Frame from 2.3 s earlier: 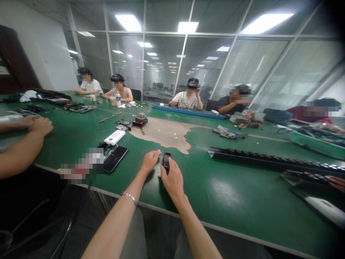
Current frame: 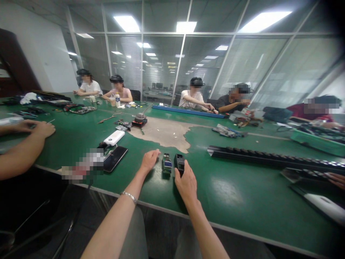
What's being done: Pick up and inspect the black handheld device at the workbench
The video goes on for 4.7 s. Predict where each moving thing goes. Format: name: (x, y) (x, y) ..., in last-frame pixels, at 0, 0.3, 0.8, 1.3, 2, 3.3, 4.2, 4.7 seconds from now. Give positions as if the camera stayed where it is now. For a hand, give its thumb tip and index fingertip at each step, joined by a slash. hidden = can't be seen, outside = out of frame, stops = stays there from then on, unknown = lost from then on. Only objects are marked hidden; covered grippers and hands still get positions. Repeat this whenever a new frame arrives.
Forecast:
black handheld device casing: (180, 164) (178, 156) (168, 157) (167, 160) (164, 161) (183, 156) (180, 166) (182, 165)
left hand: (158, 150)/(161, 154) (158, 150)/(161, 154) (158, 150)/(161, 153) (158, 150)/(161, 153) (157, 150)/(161, 153) (157, 150)/(160, 153) (161, 152)/(163, 148) (157, 149)/(159, 147)
right hand: (178, 169)/(186, 160) (177, 162)/(186, 153) (167, 161)/(175, 151) (165, 165)/(173, 153) (161, 166)/(170, 155) (183, 157)/(196, 150) (177, 171)/(188, 158) (180, 168)/(190, 159)

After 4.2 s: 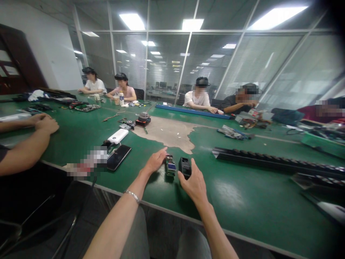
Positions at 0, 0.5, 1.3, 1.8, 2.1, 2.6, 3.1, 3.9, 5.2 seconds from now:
black handheld device casing: (185, 167) (187, 166) (170, 164) (170, 163) (170, 163) (188, 155) (190, 168) (189, 168) (170, 164)
left hand: (166, 153)/(168, 148) (161, 149)/(163, 146) stops
right hand: (182, 172)/(193, 159) (185, 169)/(195, 161) (168, 168)/(179, 157) (165, 168)/(177, 157) (166, 167)/(179, 158) (184, 160)/(198, 151) (187, 172)/(200, 164) (186, 174)/(198, 165) (166, 169)/(179, 158)

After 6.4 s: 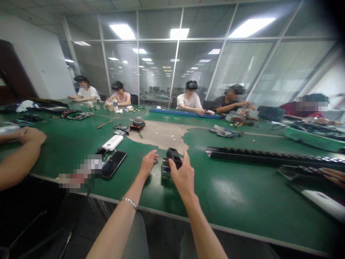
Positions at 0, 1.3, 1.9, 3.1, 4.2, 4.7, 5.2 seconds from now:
black handheld device casing: (174, 158) (186, 169) (167, 162) (167, 166) (182, 169) (182, 170) (170, 161)
right hand: (173, 160)/(185, 151) (184, 173)/(196, 164) (166, 166)/(177, 156) (162, 172)/(174, 160) (180, 174)/(192, 165) (178, 175)/(192, 165) (168, 165)/(180, 154)

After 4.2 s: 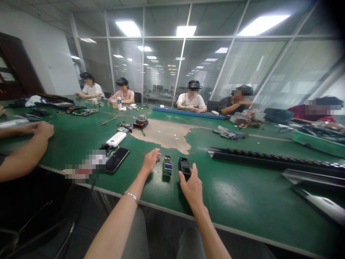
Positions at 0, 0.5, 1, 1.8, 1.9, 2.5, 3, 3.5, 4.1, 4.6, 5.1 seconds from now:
black handheld device casing: (184, 167) (184, 168) (173, 159) (167, 163) (167, 164) (168, 164) (172, 157) (182, 166) (183, 167) (176, 157) (167, 161)
right hand: (182, 172)/(195, 164) (180, 173)/(195, 164) (171, 162)/(183, 152) (165, 169)/(175, 158) (164, 170)/(175, 159) (165, 169)/(175, 159) (170, 163)/(182, 153) (181, 171)/(193, 162) (178, 172)/(193, 163) (174, 162)/(186, 152) (166, 165)/(177, 155)

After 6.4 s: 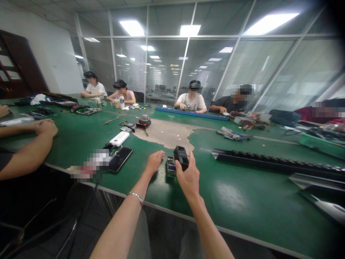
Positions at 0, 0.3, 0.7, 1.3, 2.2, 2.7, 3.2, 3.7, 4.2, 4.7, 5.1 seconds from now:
black handheld device casing: (181, 157) (185, 166) (183, 168) (184, 168) (171, 162) (171, 164) (171, 165) (171, 161) (184, 166) stops
right hand: (178, 162)/(191, 152) (183, 171)/(195, 162) (179, 174)/(193, 164) (182, 173)/(192, 163) (169, 166)/(180, 156) (166, 170)/(179, 157) (168, 169)/(178, 159) (168, 165)/(180, 156) (182, 169)/(195, 161) (180, 174)/(196, 165) (182, 173)/(199, 166)

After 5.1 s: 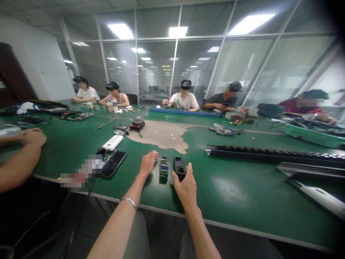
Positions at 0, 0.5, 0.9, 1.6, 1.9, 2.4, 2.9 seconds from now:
black handheld device casing: (178, 167) (176, 160) (167, 160) (163, 166) (162, 166) (162, 165) (178, 163)
right hand: (175, 172)/(191, 163) (174, 166)/(188, 156) (165, 165)/(178, 155) (159, 171)/(172, 161) (157, 168)/(172, 158) (159, 168)/(171, 159) (174, 166)/(187, 158)

